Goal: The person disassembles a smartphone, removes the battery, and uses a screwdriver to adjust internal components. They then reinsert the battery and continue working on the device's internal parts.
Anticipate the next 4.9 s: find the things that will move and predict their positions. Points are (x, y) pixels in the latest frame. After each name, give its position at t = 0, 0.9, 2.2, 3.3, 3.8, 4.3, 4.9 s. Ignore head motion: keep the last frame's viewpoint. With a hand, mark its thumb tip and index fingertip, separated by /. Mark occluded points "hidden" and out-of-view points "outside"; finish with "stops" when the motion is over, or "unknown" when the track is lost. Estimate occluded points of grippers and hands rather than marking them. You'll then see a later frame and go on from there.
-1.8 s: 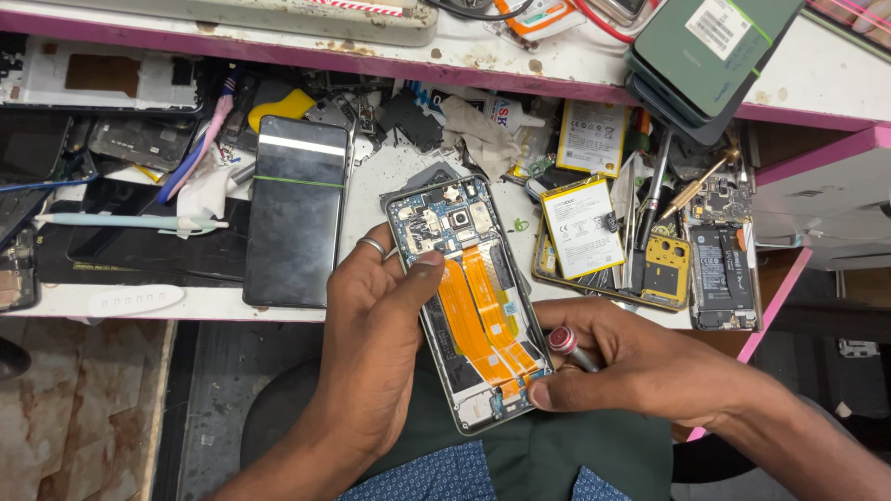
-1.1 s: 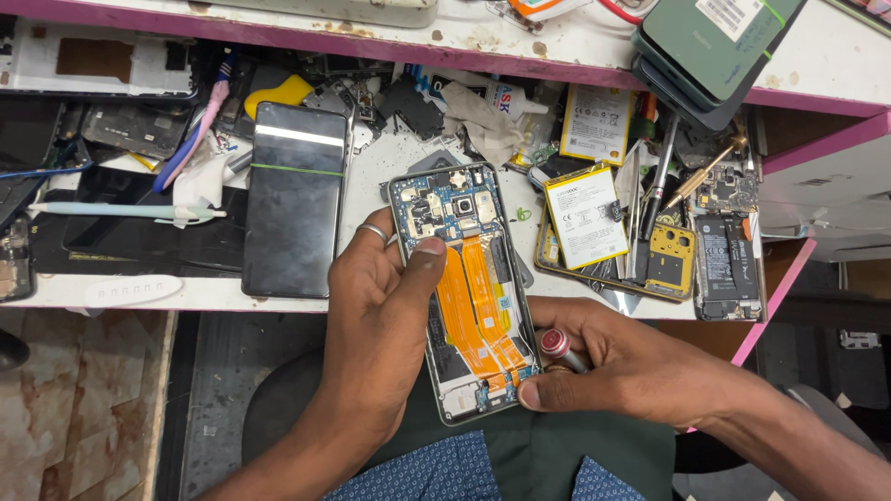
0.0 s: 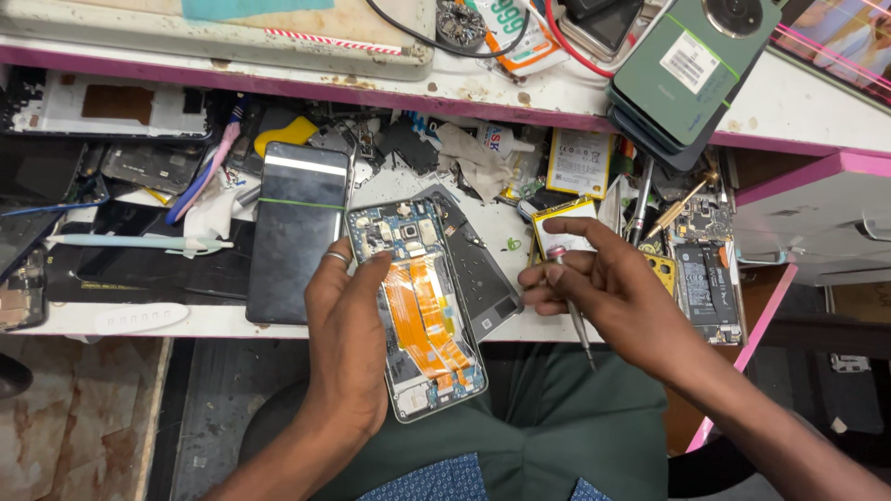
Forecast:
opened smartphone with orange flex cables: (416, 308) (439, 368) (420, 341) (458, 344) (460, 347) (461, 348) (499, 365)
small screwdriver with red cap: (572, 303) (510, 256) (518, 245) stops
thin metal pry blade: hidden hidden hidden hidden hidden (631, 261) (593, 273)
left hand: (383, 257)/(397, 233) (422, 322)/(438, 285) (411, 297)/(413, 274) (455, 299)/(456, 279) (458, 294)/(458, 279) (459, 301)/(462, 280) (506, 334)/(492, 286)
right hand: (555, 270)/(538, 233) (492, 251)/(501, 209) (625, 241)/(638, 238) (620, 286)/(628, 264) (628, 282)/(618, 252) (630, 278)/(638, 249) (605, 273)/(610, 259)

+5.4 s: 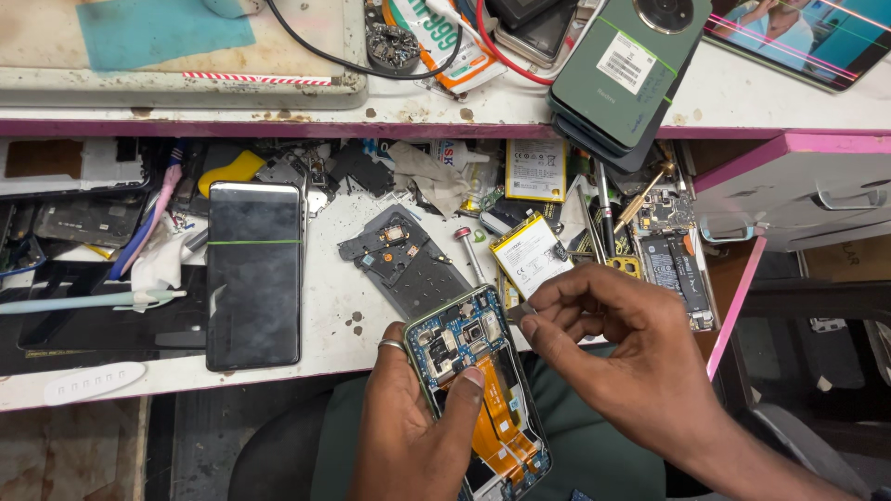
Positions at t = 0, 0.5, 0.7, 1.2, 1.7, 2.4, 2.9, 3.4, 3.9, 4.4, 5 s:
opened smartphone with orange flex cables: (477, 397) (482, 403) (485, 402) (483, 394) (482, 398) (494, 399) (493, 398) (495, 412) (501, 421) (509, 431) (510, 437)
thin metal pry blade: (521, 315) (514, 318) (510, 318) (516, 311) (516, 318) (581, 266) (576, 292) (572, 258) (575, 273) (544, 321) (529, 336)
left hand: (471, 373)/(426, 307) (480, 379)/(448, 320) (482, 383)/(463, 339) (480, 372)/(452, 310) (482, 369)/(465, 314) (491, 372)/(468, 306) (490, 369)/(478, 312) (495, 381)/(493, 324) (500, 389)/(505, 331) (509, 405)/(516, 353) (513, 414)/(518, 354)
right hand: (533, 328)/(533, 312) (522, 334)/(522, 312) (521, 337)/(523, 311) (530, 329)/(527, 300) (524, 342)/(530, 319) (598, 267)/(602, 249) (588, 281)/(589, 260) (585, 280)/(589, 232) (590, 287)/(594, 264) (580, 328)/(571, 299) (578, 352)/(547, 320)

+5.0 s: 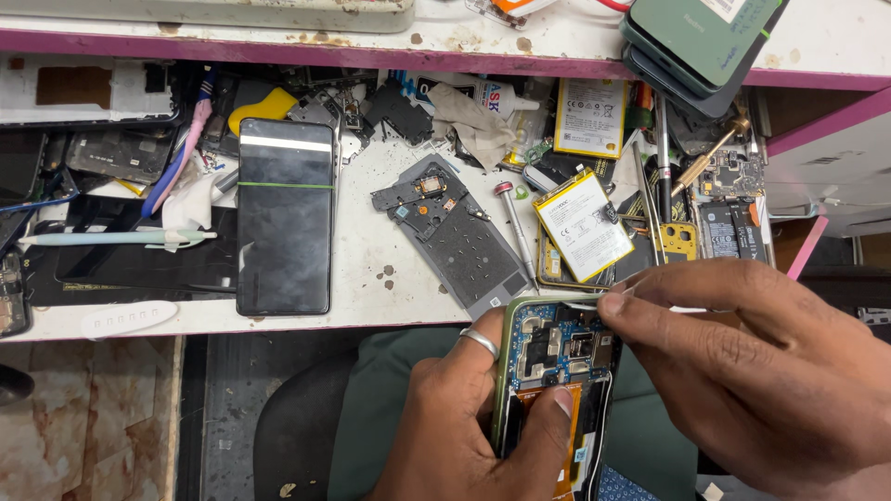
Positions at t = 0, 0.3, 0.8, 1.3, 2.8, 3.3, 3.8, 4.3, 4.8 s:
opened smartphone with orange flex cables: (555, 412) (555, 413) (566, 418) (569, 425) (572, 423) (571, 420) (541, 396) (525, 383) (525, 381)
thin metal pry blade: (585, 305) (585, 306) (599, 310) (605, 323) (603, 318) (599, 317) (602, 266) (601, 271) (583, 270)
left hand: (560, 388)/(567, 324) (565, 391)/(571, 325) (565, 398)/(573, 339) (569, 412)/(583, 342) (565, 400)/(566, 323) (565, 402)/(569, 323) (545, 361)/(515, 285) (529, 349)/(489, 266) (532, 350)/(493, 266)
right hand: (639, 326)/(612, 287) (635, 329)/(609, 287) (638, 302)/(616, 276) (643, 315)/(608, 308) (628, 307)/(607, 295) (629, 305)/(606, 293) (634, 277)/(624, 245) (635, 270)/(631, 234) (616, 279)/(614, 254)

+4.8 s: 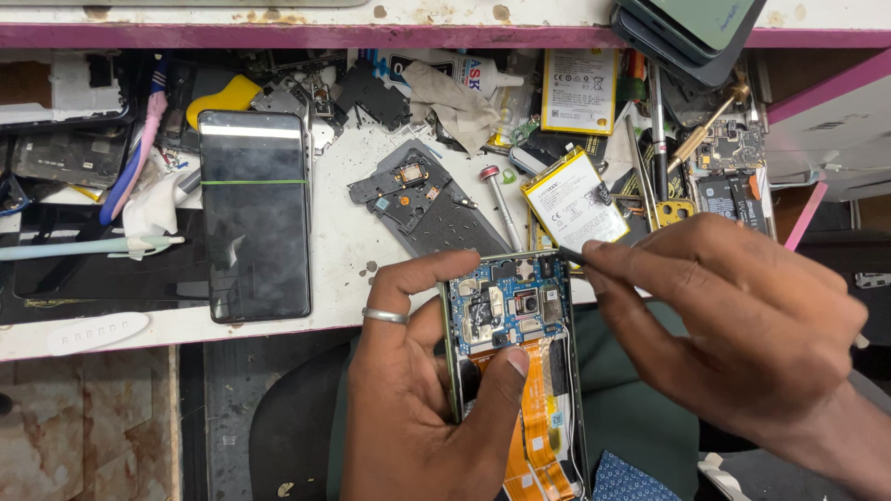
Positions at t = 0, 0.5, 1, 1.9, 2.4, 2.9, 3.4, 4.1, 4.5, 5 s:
opened smartphone with orange flex cables: (512, 380) (517, 379) (517, 377) (527, 377) (526, 382) (527, 386) (531, 387) (542, 395) (538, 390) (534, 390)
thin metal pry blade: (572, 256) (583, 255) (590, 252) (592, 248) (606, 243) (596, 262) (590, 263) (613, 259) (633, 239) (628, 263)
left hand: (519, 346)/(474, 257) (524, 350)/(479, 270) (522, 350)/(468, 264) (533, 352)/(481, 264) (534, 356)/(478, 262) (531, 356)/(475, 261) (534, 356)/(475, 259) (544, 370)/(499, 280) (541, 368)/(491, 277) (537, 360)/(481, 264)
right hand: (608, 265)/(604, 238) (612, 259)/(606, 229) (623, 254)/(627, 219) (620, 257)/(608, 227) (639, 243)/(629, 220) (630, 260)/(634, 233) (629, 263)/(625, 232) (648, 258)/(636, 237) (669, 236)/(659, 217) (660, 267)/(662, 241)

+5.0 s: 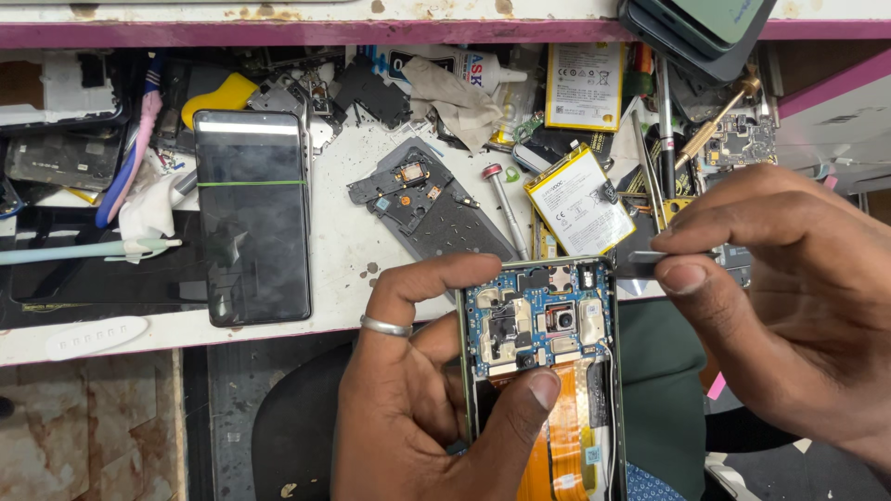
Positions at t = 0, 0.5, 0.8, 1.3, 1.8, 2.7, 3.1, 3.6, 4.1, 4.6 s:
opened smartphone with orange flex cables: (543, 397) (543, 394) (546, 401) (557, 410) (553, 407) (555, 408) (563, 412) stops
thin metal pry blade: (639, 263) (622, 258) (630, 253) (621, 265) (611, 275) (610, 279) (619, 281) (641, 299) (637, 298) (638, 322)
left hand: (546, 366)/(486, 266) (545, 379)/(485, 250) (545, 388)/(507, 268) (560, 396)/(535, 287) (553, 392)/(509, 275) (553, 389)/(509, 279) (558, 396)/(526, 293) (560, 402)/(527, 301) (559, 400)/(530, 308) (562, 397)/(539, 325)
right hand: (672, 267)/(674, 240) (660, 261)/(656, 233) (662, 255)/(657, 232) (655, 265)/(662, 232) (646, 267)/(644, 242) (641, 275)/(629, 259) (660, 270)/(641, 260) (667, 299)/(665, 266) (666, 301)/(653, 270) (683, 304)/(659, 294)

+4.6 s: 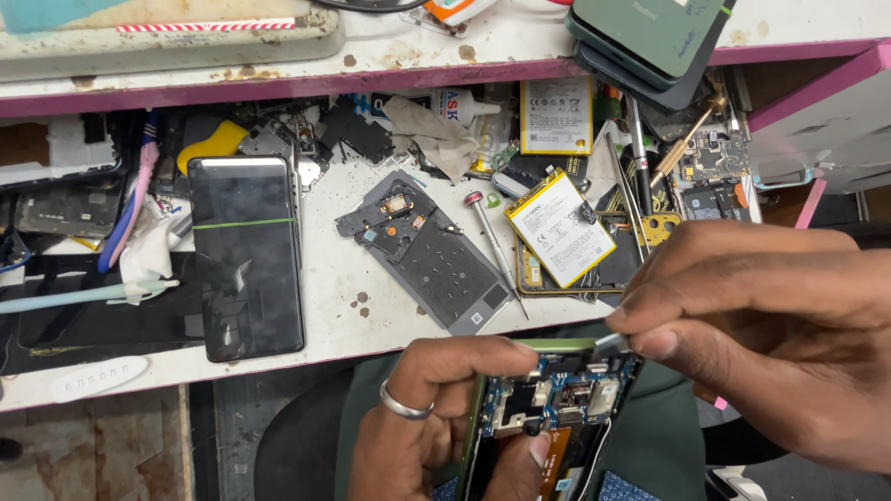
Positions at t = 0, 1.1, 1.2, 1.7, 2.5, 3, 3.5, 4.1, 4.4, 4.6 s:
opened smartphone with orange flex cables: (543, 437) (565, 444) (565, 441) (545, 442) (545, 440) (548, 443) (541, 445) (536, 430) (528, 426) (526, 427)
thin metal pry blade: (610, 347) (663, 412) (652, 377) (712, 269) (709, 315) (707, 344) (681, 332) (649, 337) (629, 316) (628, 314)
left hand: (537, 423)/(512, 354) (554, 446)/(529, 374) (551, 441)/(523, 364) (544, 423)/(511, 338) (542, 428)/(523, 349) (545, 435)/(513, 332) (535, 436)/(530, 364) (537, 444)/(517, 357) (537, 421)/(509, 345) (539, 421)/(513, 343)
right hand: (651, 328)/(628, 319) (664, 388)/(664, 383) (675, 363)/(656, 342) (668, 313)/(638, 256) (622, 374)/(626, 355) (608, 356)/(605, 337) (610, 375)/(580, 353) (577, 385)/(578, 373) (564, 379)/(570, 367) (556, 376)/(572, 364)

